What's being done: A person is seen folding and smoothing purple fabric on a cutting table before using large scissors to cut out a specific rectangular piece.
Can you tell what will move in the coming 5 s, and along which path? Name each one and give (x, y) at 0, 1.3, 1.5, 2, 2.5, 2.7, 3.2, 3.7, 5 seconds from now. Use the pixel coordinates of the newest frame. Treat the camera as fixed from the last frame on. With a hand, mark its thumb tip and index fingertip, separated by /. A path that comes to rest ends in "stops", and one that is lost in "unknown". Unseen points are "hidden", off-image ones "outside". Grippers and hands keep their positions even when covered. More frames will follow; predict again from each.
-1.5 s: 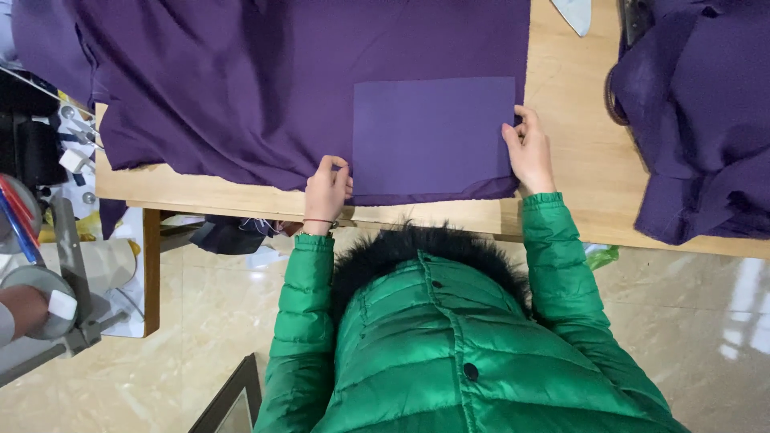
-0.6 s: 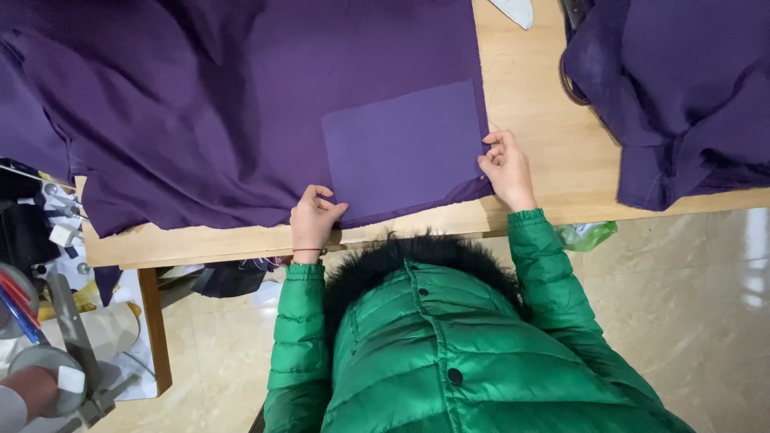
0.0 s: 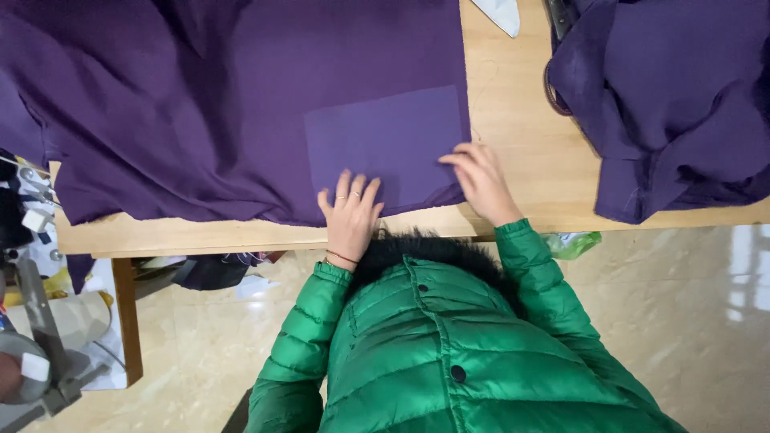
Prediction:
large tailor's scissors: (558, 36) (558, 36) (558, 36) (558, 36) (558, 36) (571, 15) (583, 21) (583, 82) (601, 194)
left hand: (381, 204)/(377, 182) (354, 233)/(320, 215) (351, 231)/(318, 214) (353, 230)/(312, 214) (360, 225)/(330, 206) (379, 218)/(359, 199) (400, 237)/(387, 219) (420, 243)/(407, 218) (489, 213)/(472, 196)
right hand: (458, 170)/(444, 162) (450, 191)/(444, 179) (422, 192)/(414, 182) (372, 202)/(361, 197) (526, 81)/(536, 59) (561, 49)/(576, 28) (580, 67)/(595, 50) (568, 114)/(569, 93) (601, 165)/(591, 197)

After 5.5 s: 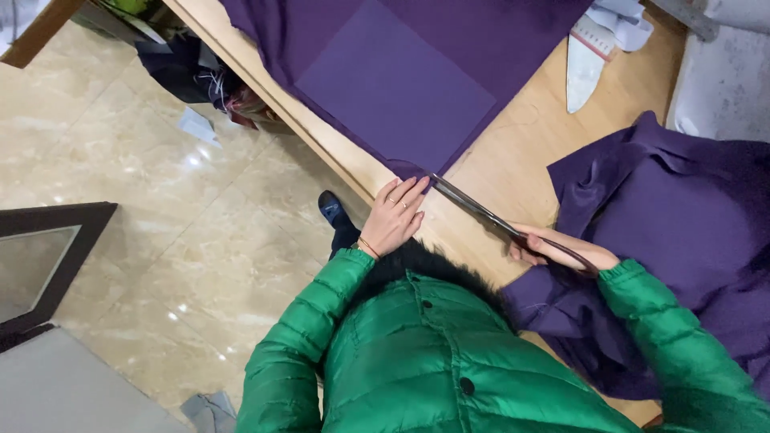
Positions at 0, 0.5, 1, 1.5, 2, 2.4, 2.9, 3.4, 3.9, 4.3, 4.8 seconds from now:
large tailor's scissors: (508, 229) (500, 216) (497, 211) (497, 195) (493, 191) (490, 173) (485, 163) (479, 160) (476, 167) (472, 165) (465, 202)
large purple fabric sheet: (379, 36) (379, 36) (379, 36) (379, 36) (379, 36) (387, 26) (388, 23) (386, 30) (375, 32) (357, 35) (336, 25)
left hand: (424, 211)/(425, 193) (422, 211)/(426, 194) (424, 211)/(428, 194) (424, 211)/(428, 194) (424, 211)/(429, 194) (424, 211)/(428, 195) (424, 211)/(429, 194) (425, 211)/(429, 194) (425, 214)/(426, 196) (423, 216)/(424, 196) (406, 229)/(405, 203)
right hand: (522, 232)/(488, 226) (512, 221)/(482, 214) (503, 222)/(487, 205) (509, 200)/(483, 190) (503, 196)/(478, 196) (499, 181)/(467, 175) (492, 175)/(463, 163) (485, 181)/(459, 161) (476, 189)/(455, 164) (478, 189)/(459, 164) (494, 200)/(480, 232)

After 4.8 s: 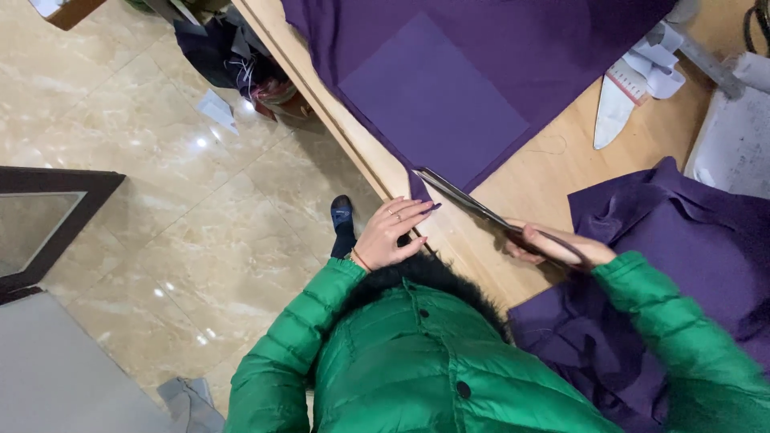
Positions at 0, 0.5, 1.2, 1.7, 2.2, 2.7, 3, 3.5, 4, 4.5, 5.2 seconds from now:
large tailor's scissors: (497, 221) (465, 208) (443, 184) (419, 165) (411, 157) (403, 153) (402, 150) (404, 148) (466, 221) (448, 267) (412, 231)
large purple fabric sheet: (431, 42) (427, 36) (421, 32) (414, 26) (407, 19) (400, 16) (400, 16) (415, 22) (422, 5) outside outside
left hand: (428, 239)/(431, 214) (424, 238)/(426, 214) (418, 240)/(421, 216) (412, 244)/(416, 218) (407, 246)/(412, 221) (403, 247)/(408, 221) (404, 247)/(408, 222) (409, 244)/(412, 220) (391, 196)/(393, 177) (385, 177)/(397, 164) (384, 176)/(402, 169)
right hand: (521, 223)/(500, 251) (476, 210)/(454, 229) (452, 188)/(435, 201) (426, 163)/(426, 188) (419, 156)/(418, 181) (408, 150)/(416, 179) (403, 148)/(412, 176) (401, 150)/(413, 174) (479, 240)/(461, 236) (479, 282)/(415, 281) (421, 238)/(390, 228)

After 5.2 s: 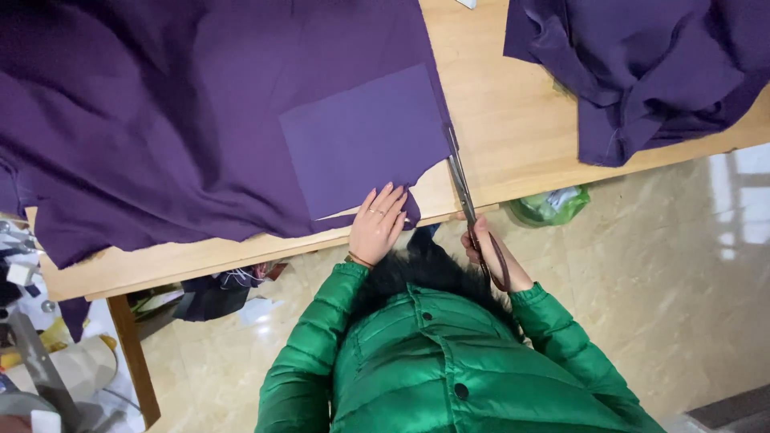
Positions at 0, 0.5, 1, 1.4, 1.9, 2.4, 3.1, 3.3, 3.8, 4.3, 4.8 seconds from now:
large tailor's scissors: (470, 214) (468, 209) (461, 192) (456, 175) (452, 165) (450, 146) (445, 144) (445, 137) (450, 139) (437, 187) (440, 207)
left hand: (405, 212)/(408, 194) (403, 213)/(406, 195) (403, 212)/(405, 195) (401, 212)/(404, 195) (400, 211)/(403, 194) (400, 209)/(403, 192) (400, 210)/(402, 194) (399, 210)/(402, 194) (394, 210)/(396, 193) (312, 239)/(301, 225) (337, 226)/(337, 205)
right hand: (484, 212)/(456, 230) (479, 205)/(454, 216) (472, 190)/(449, 208) (467, 178)/(444, 198) (460, 163)/(442, 183) (455, 144)/(441, 166) (448, 143)/(439, 165) (445, 136)/(437, 159) (457, 136)/(443, 162) (452, 195)/(435, 204) (451, 216)/(425, 221)

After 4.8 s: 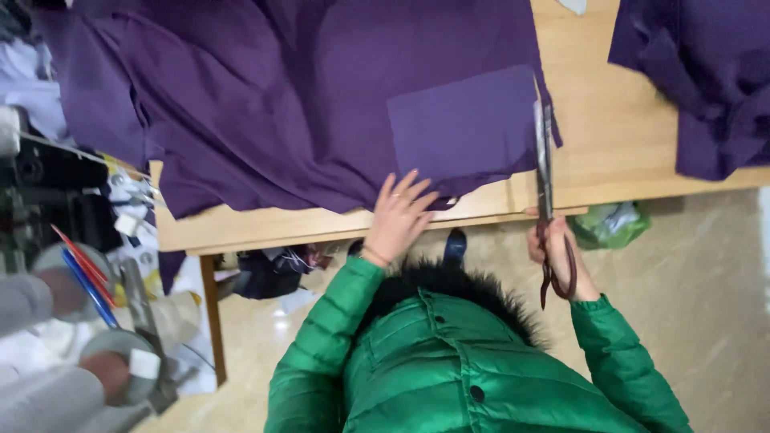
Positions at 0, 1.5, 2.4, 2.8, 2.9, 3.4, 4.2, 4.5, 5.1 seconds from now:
large tailor's scissors: (545, 204) (428, 286) (419, 271) (414, 238) (413, 236) (409, 204) (407, 185) (405, 193) (535, 243)
left hand: (434, 214)/(439, 193) (390, 213)/(394, 199) (381, 211)/(390, 199) (380, 212)/(389, 201) (380, 211)/(389, 201) (379, 209)/(387, 201) (379, 209)/(386, 201) (374, 205)/(382, 197) (396, 180)/(383, 163)
right hand: (560, 212)/(524, 218) (441, 292)/(412, 287) (424, 275)/(403, 279) (419, 238)/(401, 253) (417, 238)/(402, 257) (413, 203)/(403, 225) (406, 181)/(401, 198) (414, 187)/(400, 215) (565, 245)/(515, 250)

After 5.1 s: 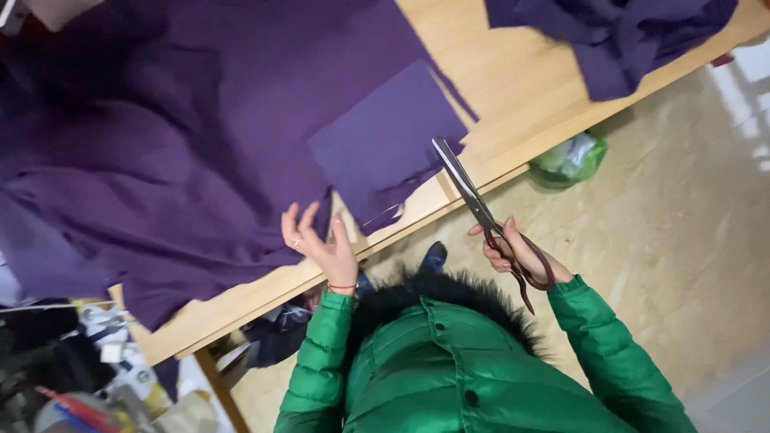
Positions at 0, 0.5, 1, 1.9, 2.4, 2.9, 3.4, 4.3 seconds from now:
large tailor's scissors: (486, 221) (517, 162) (526, 119) outside outside (473, 5) (469, 12) (448, 17)
left hand: (337, 217)/(318, 208) (445, 195)/(431, 175) (450, 160)/(436, 131) (487, 132)/(453, 112) stops
right hand: (511, 214)/(473, 233) (542, 158)/(518, 188) (537, 112)/(534, 141) outside/(532, 13) outside outside/(473, 23) (475, 6)/(478, 22) (452, 7)/(470, 26)

